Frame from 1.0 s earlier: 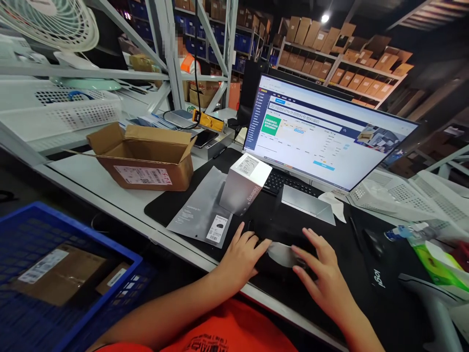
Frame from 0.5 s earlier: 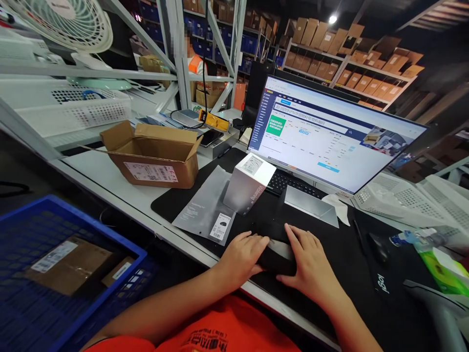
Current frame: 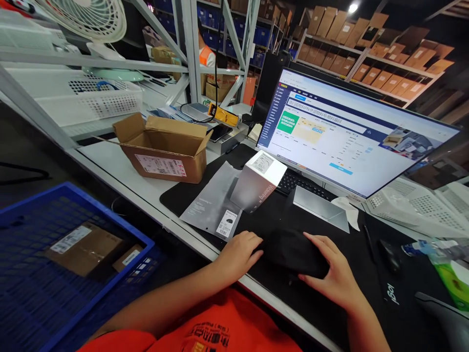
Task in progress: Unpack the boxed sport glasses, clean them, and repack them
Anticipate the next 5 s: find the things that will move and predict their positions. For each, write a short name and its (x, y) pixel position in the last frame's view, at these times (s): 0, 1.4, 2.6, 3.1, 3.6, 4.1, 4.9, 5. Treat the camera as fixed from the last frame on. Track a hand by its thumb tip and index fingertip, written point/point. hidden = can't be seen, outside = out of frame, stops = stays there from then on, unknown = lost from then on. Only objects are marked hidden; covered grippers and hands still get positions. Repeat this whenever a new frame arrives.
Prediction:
black zippered glasses case: (295, 252) (280, 249) (322, 261) (344, 255) (450, 259) (349, 244) (315, 225) (313, 226)
silver inner box tray: (319, 213) (319, 213) (319, 213) (319, 213) (328, 233) (298, 225) (314, 228) (311, 228)
left hand: (260, 253)/(263, 244) (283, 255)/(286, 232) (283, 275)/(318, 238) (320, 267)/(345, 228) (298, 228)/(296, 234) (289, 239)/(286, 239) (288, 232)/(295, 221) (298, 226)/(300, 210)
right hand: (301, 269)/(303, 234) (289, 244)/(279, 242) (356, 230)/(343, 232) (353, 268)/(362, 233) outside (377, 244)/(387, 234) (339, 239)/(335, 229) (341, 238)/(349, 222)

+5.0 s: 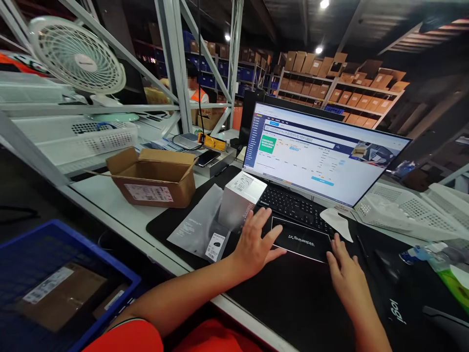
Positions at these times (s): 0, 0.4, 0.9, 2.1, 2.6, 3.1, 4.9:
black zippered glasses case: (302, 241) (302, 241) (345, 230) hidden hidden hidden hidden
silver inner box tray: (301, 243) (302, 245) (328, 230) hidden hidden hidden hidden
silver box with glasses picture: (241, 199) (243, 194) hidden (276, 238) (269, 242) (293, 254) (286, 258)
frosted plastic bag with label: (201, 226) (201, 226) (201, 226) (201, 226) (201, 226) (201, 226) (213, 224)
grey handheld barcode scanner: (450, 325) (450, 325) (450, 325) (450, 325) (450, 325) outside (269, 280)
left hand: (281, 242)/(279, 225) (249, 206)/(239, 181) unknown
right hand: (328, 251)/(335, 233) (318, 266)/(325, 231) (339, 264)/(363, 237) (275, 268)/(320, 238) (308, 289)/(305, 231) outside (265, 322)/(262, 304)

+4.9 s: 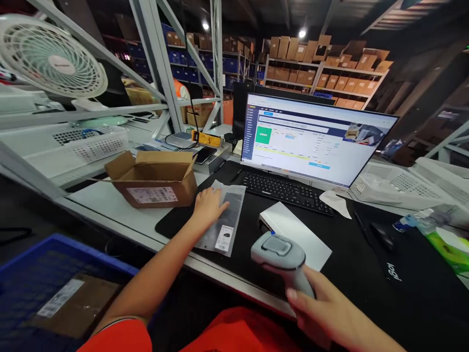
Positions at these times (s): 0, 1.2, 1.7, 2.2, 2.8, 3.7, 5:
frosted plastic bag with label: (221, 218) (221, 221) (220, 221) (218, 221) (210, 221) stops
grey handheld barcode scanner: (282, 259) hidden hidden hidden (459, 304) stops
black computer mouse: (383, 237) (383, 237) (383, 237) (383, 237) (377, 229) (381, 232) (387, 232)
left hand: (228, 203)/(224, 193) (216, 208)/(208, 199) (216, 207)/(208, 198) (215, 205)/(208, 197) (211, 200)/(206, 194) (212, 201)/(208, 196) (212, 202)/(208, 198)

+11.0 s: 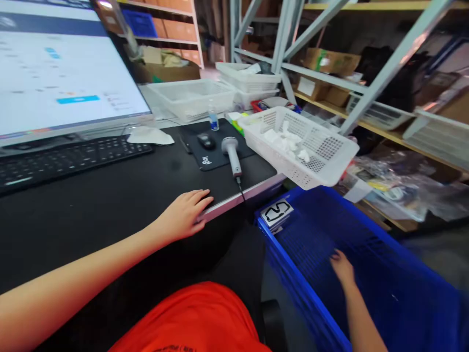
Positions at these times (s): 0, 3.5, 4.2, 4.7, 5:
right hand: (316, 244)/(318, 238) (10, 227)/(27, 210) outside outside outside

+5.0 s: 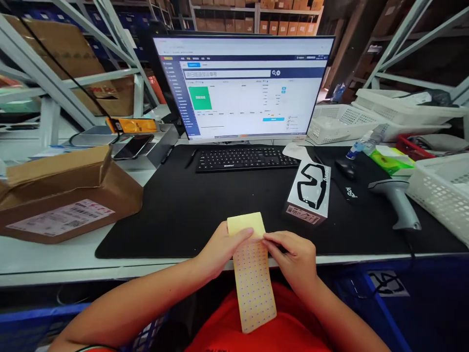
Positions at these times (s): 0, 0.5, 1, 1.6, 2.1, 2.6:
yellow sticker sheet: (251, 271) (260, 263) (249, 248) (248, 246) (247, 247) (248, 250)
left hand: (257, 228)/(258, 226) (268, 220)/(269, 224) (253, 209)/(254, 217) stops
right hand: (267, 240)/(262, 239) (285, 240)/(281, 241) (303, 223)/(302, 224) (301, 219)/(302, 221) (311, 222)/(319, 221) (287, 202)/(315, 187)

